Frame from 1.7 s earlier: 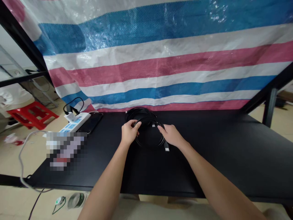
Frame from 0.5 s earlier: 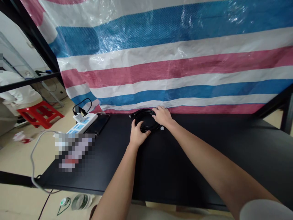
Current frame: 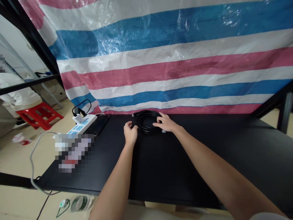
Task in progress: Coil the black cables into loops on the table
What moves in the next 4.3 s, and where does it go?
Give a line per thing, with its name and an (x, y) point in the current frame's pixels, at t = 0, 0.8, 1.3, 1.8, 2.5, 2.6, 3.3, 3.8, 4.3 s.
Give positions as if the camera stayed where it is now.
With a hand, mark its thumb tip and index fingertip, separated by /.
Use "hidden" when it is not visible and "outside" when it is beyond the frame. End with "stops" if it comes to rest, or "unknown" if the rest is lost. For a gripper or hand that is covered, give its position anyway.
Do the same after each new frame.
black cable: (148, 122) (182, 122) hidden hidden (182, 119) (181, 119) (184, 117) (155, 125) (141, 127)
bundle of coiled black cables: (148, 123) (182, 123) (185, 122) (184, 122) (188, 122) stops
left hand: (135, 126)/(132, 122) (137, 127)/(135, 123) (138, 128)/(137, 124) (139, 128)/(140, 125) (140, 128)/(141, 126) (140, 128)/(141, 126) (165, 135)/(162, 127) (137, 118)/(137, 124) (128, 122)/(130, 126)
right hand: (153, 125)/(158, 126) (198, 117)/(195, 119) (174, 127)/(172, 124) (173, 132)/(172, 127) (194, 119)/(195, 118) (194, 120)/(196, 121) (200, 120)/(199, 119) (217, 112)/(211, 116) (192, 121)/(192, 113)

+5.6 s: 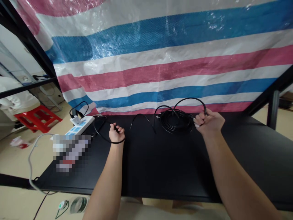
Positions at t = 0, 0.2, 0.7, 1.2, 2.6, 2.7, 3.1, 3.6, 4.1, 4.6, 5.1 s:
black cable: (153, 126) (153, 128) (154, 122) (153, 115) (152, 128) (152, 130) (150, 134) (144, 130) (140, 123) (144, 121) (145, 121)
left hand: (111, 121)/(114, 124) (114, 120)/(116, 123) (121, 121)/(122, 121) (130, 121)/(129, 119) (142, 122)/(136, 124) (144, 122)/(138, 123) (142, 126)/(142, 123) (141, 131)/(137, 124) (143, 134)/(138, 127) (137, 130)/(136, 123) (144, 131)/(146, 130)
right hand: (202, 107)/(203, 111) (201, 107)/(197, 113) (172, 119)/(176, 120) (168, 122)/(179, 118) (157, 127)/(161, 134) (158, 128)/(160, 135) (159, 131)/(160, 130) (154, 127)/(152, 127) (143, 125)/(146, 121) (146, 129)/(147, 127) (166, 123)/(164, 119)

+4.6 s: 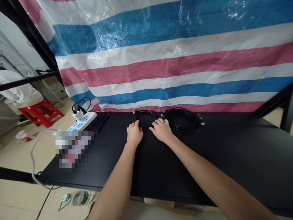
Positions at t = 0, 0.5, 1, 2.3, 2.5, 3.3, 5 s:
black cable: hidden hidden (182, 119) (185, 120) (190, 113) (181, 114) (160, 113)
bundle of coiled black cables: (182, 120) (182, 119) (191, 121) stops
left hand: (140, 128)/(140, 121) (148, 129)/(150, 128) (145, 128)/(146, 124) (144, 125)/(143, 121) (144, 125)/(143, 121) (170, 131)/(167, 128) (120, 115)/(126, 123)
right hand: (150, 127)/(151, 125) (172, 122)/(169, 117) (193, 119)/(195, 117) (200, 112)/(205, 117) (222, 108)/(221, 117) (199, 115)/(193, 116) unknown

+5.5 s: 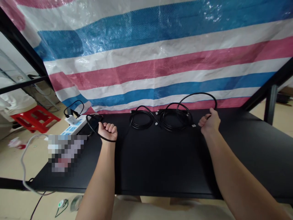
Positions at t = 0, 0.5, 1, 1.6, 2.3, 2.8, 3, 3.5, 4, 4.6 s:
black cable: (153, 116) (153, 119) (154, 120) (153, 109) (154, 112) (161, 116) (159, 122) (150, 123) (145, 124) (138, 117)
left hand: (98, 122)/(104, 128) (106, 116)/(110, 126) (110, 116)/(114, 125) (116, 115)/(117, 125) (132, 117)/(132, 129) (130, 119)/(130, 126) (143, 128)/(142, 134) (135, 120)/(136, 121) (133, 119)/(131, 123) (130, 118)/(127, 120)
right hand: (209, 106)/(209, 115) (191, 111)/(189, 116) (182, 116)/(184, 113) (168, 122)/(177, 116) (156, 139)/(162, 127) (168, 116)/(177, 122) (171, 116)/(176, 125) (159, 119)/(161, 132) (151, 123)/(156, 132) (142, 121)/(146, 124)

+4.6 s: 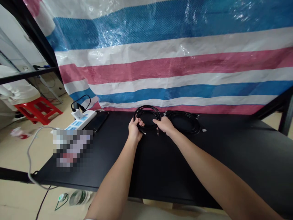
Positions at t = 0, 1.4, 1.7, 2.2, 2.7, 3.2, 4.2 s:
left hand: (140, 116)/(137, 119) (152, 131)/(156, 129) (152, 131)/(155, 129) (145, 123)/(147, 120) (145, 123)/(140, 119) (150, 130)/(145, 121) (153, 127)/(157, 124)
right hand: (151, 120)/(156, 124) (153, 118)/(155, 114) (154, 121)/(153, 115) unknown

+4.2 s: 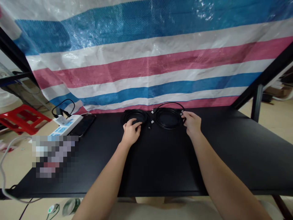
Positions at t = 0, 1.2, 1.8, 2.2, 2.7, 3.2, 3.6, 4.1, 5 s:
black cable: (170, 114) (148, 112) (150, 112) (151, 117) (148, 115) (148, 114) (149, 111) (153, 111) (149, 126)
left hand: (139, 126)/(142, 124) (111, 112)/(118, 129) (106, 113)/(109, 122) (91, 125)/(91, 129) (107, 121)/(110, 124) (114, 122)/(117, 126) (116, 122)/(118, 127) (128, 120)/(128, 128) (141, 121)/(138, 129)
right hand: (181, 111)/(181, 114) (182, 118)/(181, 115) (186, 118)/(187, 117) (198, 113)/(209, 113) (180, 111)/(182, 118) (170, 113)/(173, 118) (159, 121)/(169, 120) (170, 113)/(174, 120) (159, 118)/(163, 128)

